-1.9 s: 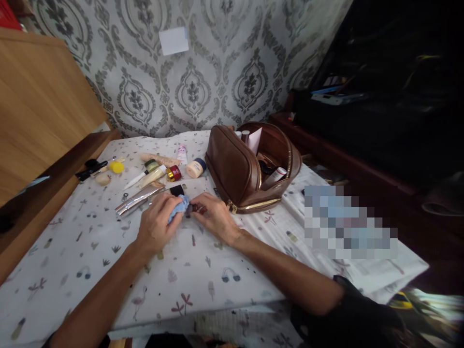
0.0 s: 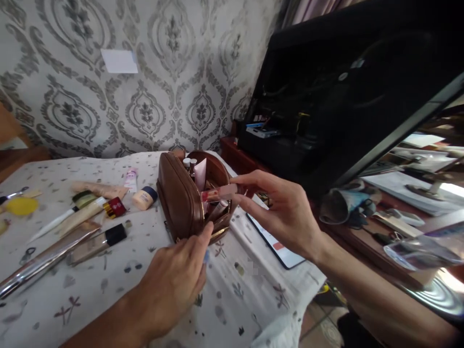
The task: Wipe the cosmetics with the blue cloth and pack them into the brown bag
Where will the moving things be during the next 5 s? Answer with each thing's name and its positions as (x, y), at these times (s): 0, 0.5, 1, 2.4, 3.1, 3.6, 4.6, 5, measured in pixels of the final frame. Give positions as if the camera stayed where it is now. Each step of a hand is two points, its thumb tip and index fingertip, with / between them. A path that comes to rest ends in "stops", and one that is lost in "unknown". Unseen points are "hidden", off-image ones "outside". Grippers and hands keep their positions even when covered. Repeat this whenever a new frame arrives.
blue cloth: (207, 257) (202, 253) (197, 250) hidden (178, 183) (180, 195) (184, 221) (185, 233)
pink lip gloss tube: (219, 193) (215, 204) hidden hidden hidden (224, 207) (210, 207) (210, 207)
right hand: (231, 195)/(228, 184) (211, 203)/(209, 209) (209, 206)/(215, 212) (230, 201)/(233, 213) (231, 203)/(234, 216) (226, 202)/(228, 211) (228, 203)/(219, 209) (225, 201)/(221, 210)

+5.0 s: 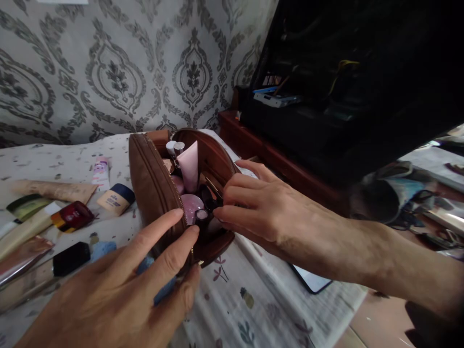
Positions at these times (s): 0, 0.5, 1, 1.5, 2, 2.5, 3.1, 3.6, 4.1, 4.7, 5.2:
blue cloth: (156, 280) (131, 275) (136, 330) (123, 320) hidden hidden outside (33, 343) (29, 335) (4, 323) outside
white tube with black cap: hidden outside outside outside outside outside outside (52, 280) (54, 285) (59, 277) (42, 287)
left hand: (172, 287)/(195, 267) (157, 296)/(191, 275) (146, 335)/(181, 295) (121, 320)/(123, 315) outside outside outside (43, 318)/(66, 294) (26, 308)/(57, 277) outside/(31, 267) outside/(2, 314)
right hand: (225, 215)/(219, 226) (236, 246)/(221, 255) (237, 278)/(210, 269) outside (25, 338)/(36, 328) (41, 344)/(39, 345) outside/(34, 312) (6, 339)/(57, 308) (16, 327)/(68, 290) (37, 307)/(90, 271) (37, 303)/(72, 280)

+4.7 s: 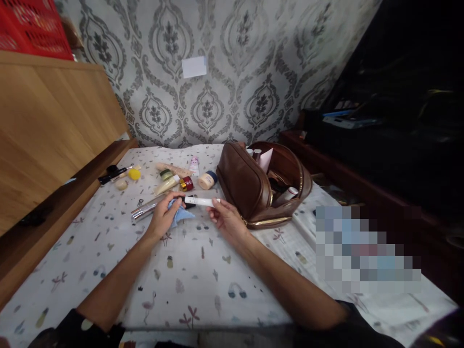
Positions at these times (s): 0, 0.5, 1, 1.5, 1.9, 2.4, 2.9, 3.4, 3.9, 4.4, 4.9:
blue cloth: (180, 213) (178, 217) (178, 216) (179, 214) (194, 214) (178, 201) (179, 210) (173, 211) (177, 215) (185, 223) (184, 221)
white tube with black cap: (201, 201) (197, 202) (196, 202) (197, 203) (206, 210) (196, 206) (192, 210) (186, 216) (187, 218) (188, 233) (191, 230)
left hand: (182, 198)/(184, 196) (177, 192)/(177, 210) (180, 196)/(183, 199) (178, 195)/(180, 194) (191, 208)/(193, 202) (173, 196)/(175, 196) (183, 195)/(184, 199) (178, 201)/(179, 203) (188, 203)/(187, 202) (196, 217)/(193, 216) (191, 209)/(189, 211)
right hand: (211, 200)/(212, 204) (208, 200)/(207, 203) (210, 199)/(208, 201) (208, 203)/(207, 203) (199, 209)/(199, 211) (205, 205)/(203, 206) (191, 219)/(192, 213) (191, 224)/(187, 221) (192, 223)/(188, 224) (198, 211)/(196, 207) (201, 210)/(204, 210)

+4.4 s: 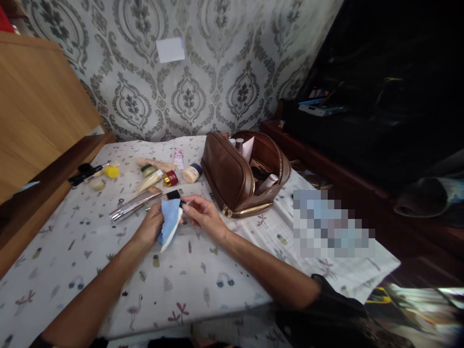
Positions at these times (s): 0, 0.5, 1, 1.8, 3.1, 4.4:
blue cloth: (169, 219) (168, 217) (173, 222) (167, 230) (175, 216) (176, 224)
white tube with black cap: (173, 229) (176, 226) (180, 227) (184, 215) (171, 196) (175, 197)
left hand: (180, 212)/(178, 211) (176, 204)/(174, 207) (174, 196)/(180, 206) (180, 215)/(180, 210) (178, 198)/(173, 195) (181, 202)/(184, 198)
right hand: (181, 206)/(180, 202) (185, 205)/(189, 204) (184, 204)/(187, 202) (188, 199)/(194, 200) (182, 211)/(187, 209) (172, 222)/(181, 224)

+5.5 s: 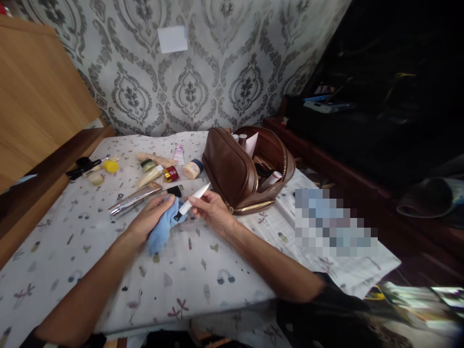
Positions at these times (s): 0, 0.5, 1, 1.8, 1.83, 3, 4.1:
blue cloth: (163, 228) (168, 228) (171, 224) (170, 223) (170, 224) (176, 208) (175, 224)
white tube with black cap: (192, 201) (196, 198) (198, 197) (197, 195) (197, 195) (198, 197) (201, 192)
left hand: (179, 198)/(179, 205) (182, 201)/(177, 203) (184, 208)/(179, 201) (182, 205)/(177, 201) (182, 206)/(177, 201) (172, 209)/(180, 202) (183, 201)/(186, 211)
right hand: (188, 198)/(190, 200) (187, 198)/(196, 199) (190, 195)/(200, 198) (193, 191)/(194, 191) (194, 191)/(194, 192) (193, 188)/(195, 202) (181, 208)/(181, 201)

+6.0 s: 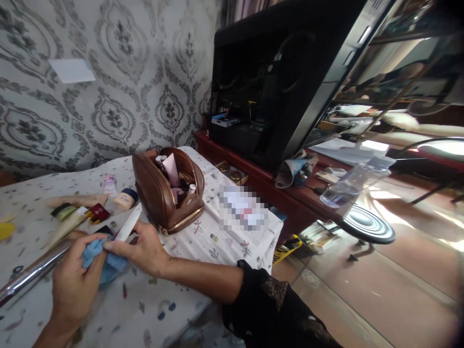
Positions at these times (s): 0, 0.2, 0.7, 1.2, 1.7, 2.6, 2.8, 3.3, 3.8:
blue cloth: (104, 261) (112, 253) (183, 245) (183, 224) (183, 226) (183, 231) (184, 228) (183, 231) (179, 240)
white tube with black cap: (128, 224) (144, 215) (204, 167) (211, 173) (190, 183) (185, 190) (185, 191) (189, 191) (179, 199)
left hand: (105, 245)/(101, 237) (115, 230)/(110, 229) (187, 226)/(184, 202) (181, 226)/(189, 199) (186, 230)/(187, 202) (179, 229)/(188, 202) (178, 230)/(188, 205) (180, 230)/(187, 200) (180, 234)/(184, 206)
right hand: (95, 247)/(110, 240) (113, 238)/(125, 229) (201, 183)/(200, 179) (207, 173)/(210, 177) (188, 184)/(186, 188) (192, 183)/(193, 189) (192, 184)/(193, 188) (197, 185)/(192, 188) (182, 191)/(173, 190)

